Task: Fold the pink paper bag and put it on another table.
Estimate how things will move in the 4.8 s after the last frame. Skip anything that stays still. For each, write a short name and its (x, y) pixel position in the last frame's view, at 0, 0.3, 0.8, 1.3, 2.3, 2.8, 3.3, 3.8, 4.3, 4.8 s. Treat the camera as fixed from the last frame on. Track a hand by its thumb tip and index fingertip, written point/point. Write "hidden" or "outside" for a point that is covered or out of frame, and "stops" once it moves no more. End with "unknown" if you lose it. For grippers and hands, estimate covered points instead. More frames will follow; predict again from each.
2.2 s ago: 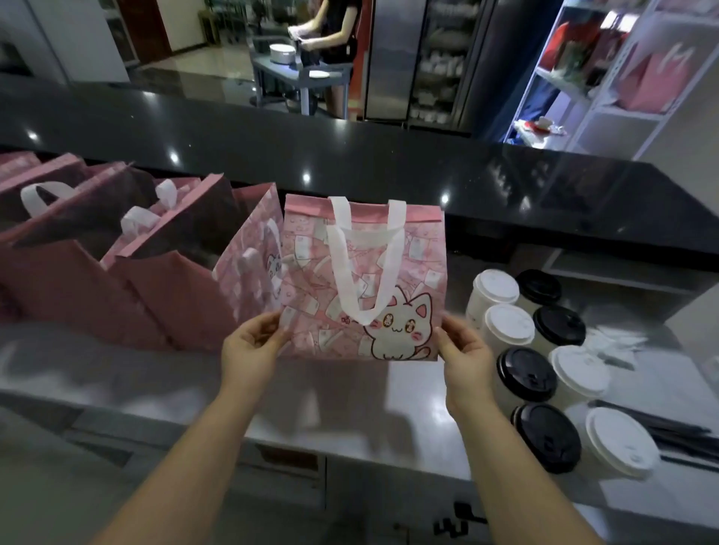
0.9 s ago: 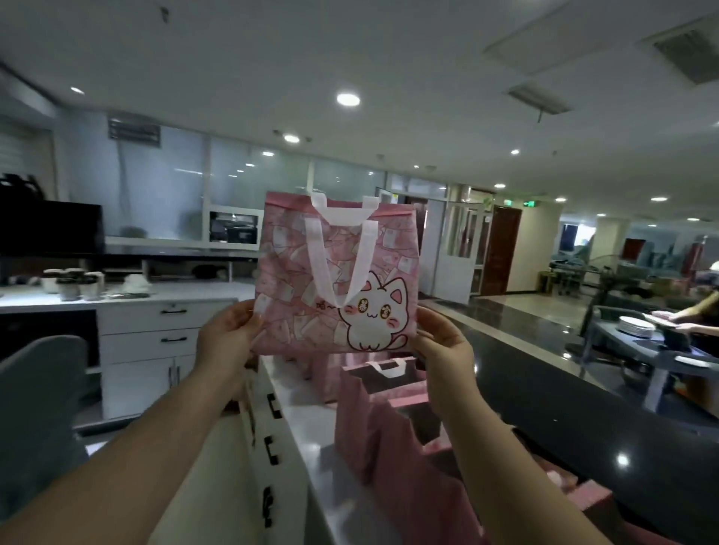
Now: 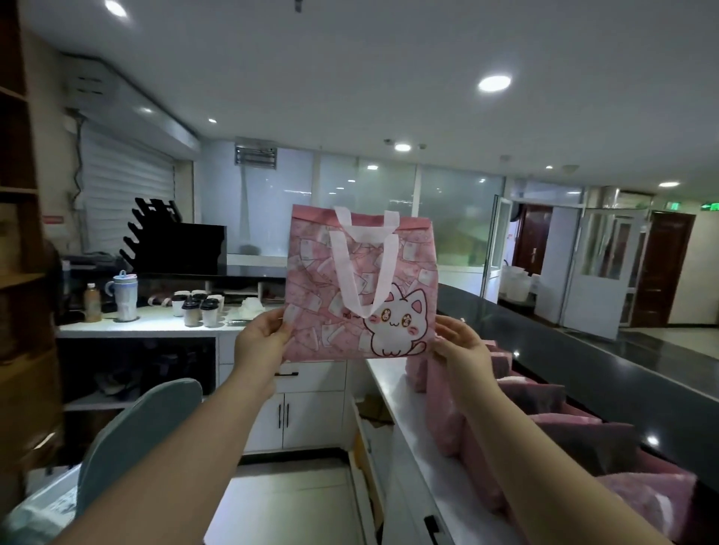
pink cat-print paper bag: (359, 285) (358, 246) (327, 261) (309, 253) (285, 248) (279, 254) (279, 254) (280, 256) (277, 256) (262, 255)
left hand: (293, 318)/(289, 309) (307, 270)/(306, 264) (296, 278)/(294, 273) (290, 266)/(288, 262) (287, 259)/(286, 256) (281, 268)/(283, 262) (277, 256)/(276, 250) (277, 264)/(274, 263) (269, 269)/(267, 268) (253, 266)/(251, 262)
right hand: (429, 344)/(429, 324) (400, 282)/(400, 276) (357, 279)/(357, 279) (327, 273)/(336, 258) (290, 267)/(290, 257) (284, 269)/(287, 264) (283, 254)/(285, 251) (284, 264)/(286, 263) (285, 269)/(283, 266) (270, 268)/(269, 266)

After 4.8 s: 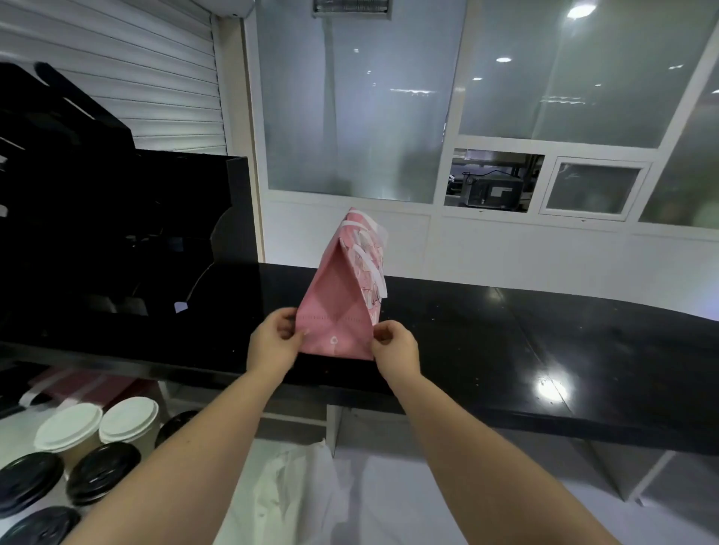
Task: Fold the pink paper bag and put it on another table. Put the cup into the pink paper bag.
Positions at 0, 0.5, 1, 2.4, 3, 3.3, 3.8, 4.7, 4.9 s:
left hand: (308, 331)/(302, 316) (518, 361)/(522, 330) outside unknown
right hand: (373, 341)/(369, 332) (562, 374)/(557, 349) outside unknown

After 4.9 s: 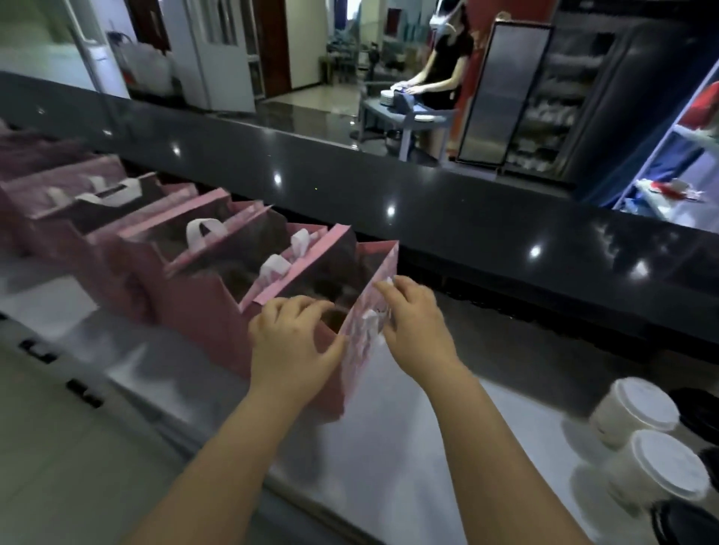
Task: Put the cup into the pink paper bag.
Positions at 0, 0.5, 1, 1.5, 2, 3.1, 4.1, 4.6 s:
pink cat-print paper bag: (335, 315) (377, 339) (465, 372) (479, 390) (462, 382) (462, 382) (463, 386) (455, 379)
paper cup with black lid: outside outside outside outside hidden outside (473, 372) (447, 369)
left hand: (342, 337)/(329, 311) (341, 343)/(355, 334) (384, 361)/(389, 346) (407, 366)/(405, 337) (648, 489)/(673, 456) (706, 514)/outside (434, 388)/(464, 298) (409, 400)/(460, 305)
right hand: (385, 318)/(378, 275) (444, 345)/(440, 345) (537, 413)/(546, 394) (564, 434)/(584, 419) outside/(699, 517) outside (449, 374)/(473, 328) (418, 369)/(451, 321)

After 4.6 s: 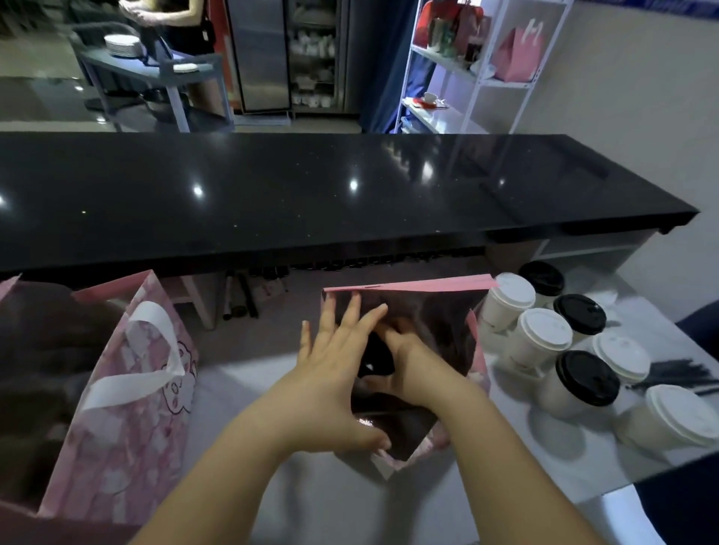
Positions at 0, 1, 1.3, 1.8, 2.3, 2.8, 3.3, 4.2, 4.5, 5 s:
pink cat-print paper bag: (407, 376) (415, 372) (415, 372) (415, 372) (415, 372) (415, 372) (415, 372) (404, 361) (413, 362) (410, 366)
paper cup with black lid: (577, 384) (577, 384) (577, 384) (577, 384) (587, 396) (580, 419) (610, 288) (441, 354) (437, 351) (423, 364)
left hand: (386, 441)/(387, 304) (387, 358)/(370, 292) (433, 324)/(429, 282) (618, 355)/(610, 328) (566, 409)/(555, 379) (582, 397)/(583, 365) (457, 340)/(449, 325) (449, 419)/(416, 277) (445, 432)/(422, 287) (442, 421)/(409, 284)
right hand: (359, 383)/(364, 312) (366, 365)/(357, 310) (468, 333)/(457, 301) (617, 393)/(604, 359) (590, 417)/(572, 377) (580, 442)/(560, 392) (594, 310)/(622, 233) (450, 373)/(427, 321) (442, 353)/(431, 304) (419, 377)/(416, 328)

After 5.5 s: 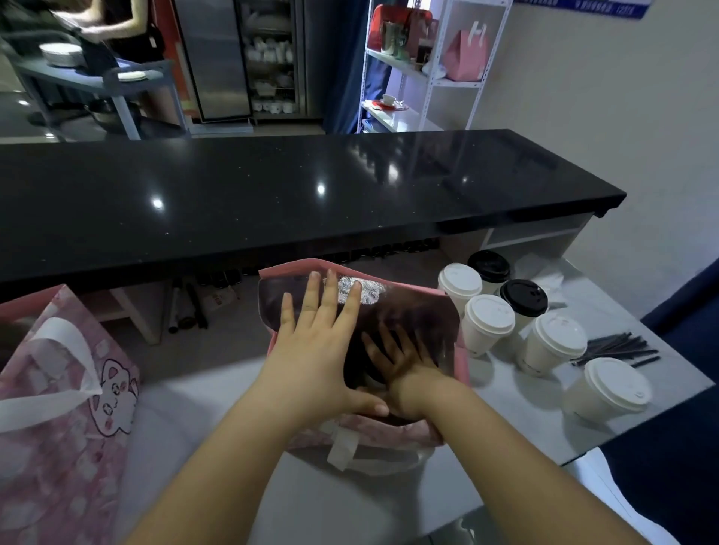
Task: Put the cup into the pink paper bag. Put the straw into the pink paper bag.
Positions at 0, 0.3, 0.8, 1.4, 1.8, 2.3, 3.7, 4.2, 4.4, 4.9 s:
pair of black straws: hidden hidden hidden hidden hidden hidden (595, 294) (592, 329) (565, 363) (477, 284)
left hand: (390, 400)/(355, 274) (393, 322)/(383, 269) (624, 382)/(611, 351) (668, 379)/(659, 358) (623, 314)/(616, 299) (633, 310)/(615, 292) (651, 323)/(634, 305) (604, 399)/(582, 378) (556, 452)/(533, 425) (389, 387)/(373, 353)
right hand: (360, 386)/(363, 330) (413, 317)/(405, 300) (660, 402)/(646, 374) (708, 415)/(690, 397) (653, 357)/(634, 346) (616, 342)/(611, 342) (604, 298)/(607, 302) (593, 341)/(592, 348) (562, 372)/(552, 382) (460, 292)/(452, 294)

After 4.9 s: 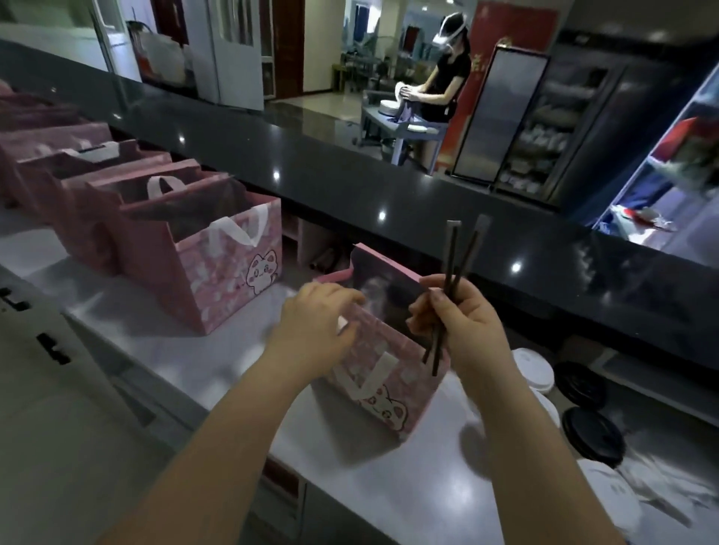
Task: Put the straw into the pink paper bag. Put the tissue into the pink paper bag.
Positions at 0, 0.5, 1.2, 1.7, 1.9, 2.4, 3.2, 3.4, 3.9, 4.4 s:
pair of black straws: (448, 294) (405, 267) hidden hidden hidden hidden hidden hidden hidden hidden
white folded tissue: hidden hidden hidden hidden hidden hidden outside outside (681, 468) outside
left hand: (354, 321)/(362, 299) (377, 286)/(386, 251) (376, 285)/(393, 255) (497, 393)/(524, 378) (605, 541)/(637, 526) outside outside (717, 490)/(713, 473) (700, 459)/(687, 438) (706, 461)/(694, 437)
right hand: (435, 294)/(421, 284) (405, 289)/(393, 284) (396, 313)/(398, 294) (501, 429)/(512, 409) outside outside outside outside/(705, 485) (690, 490)/(670, 468) outside

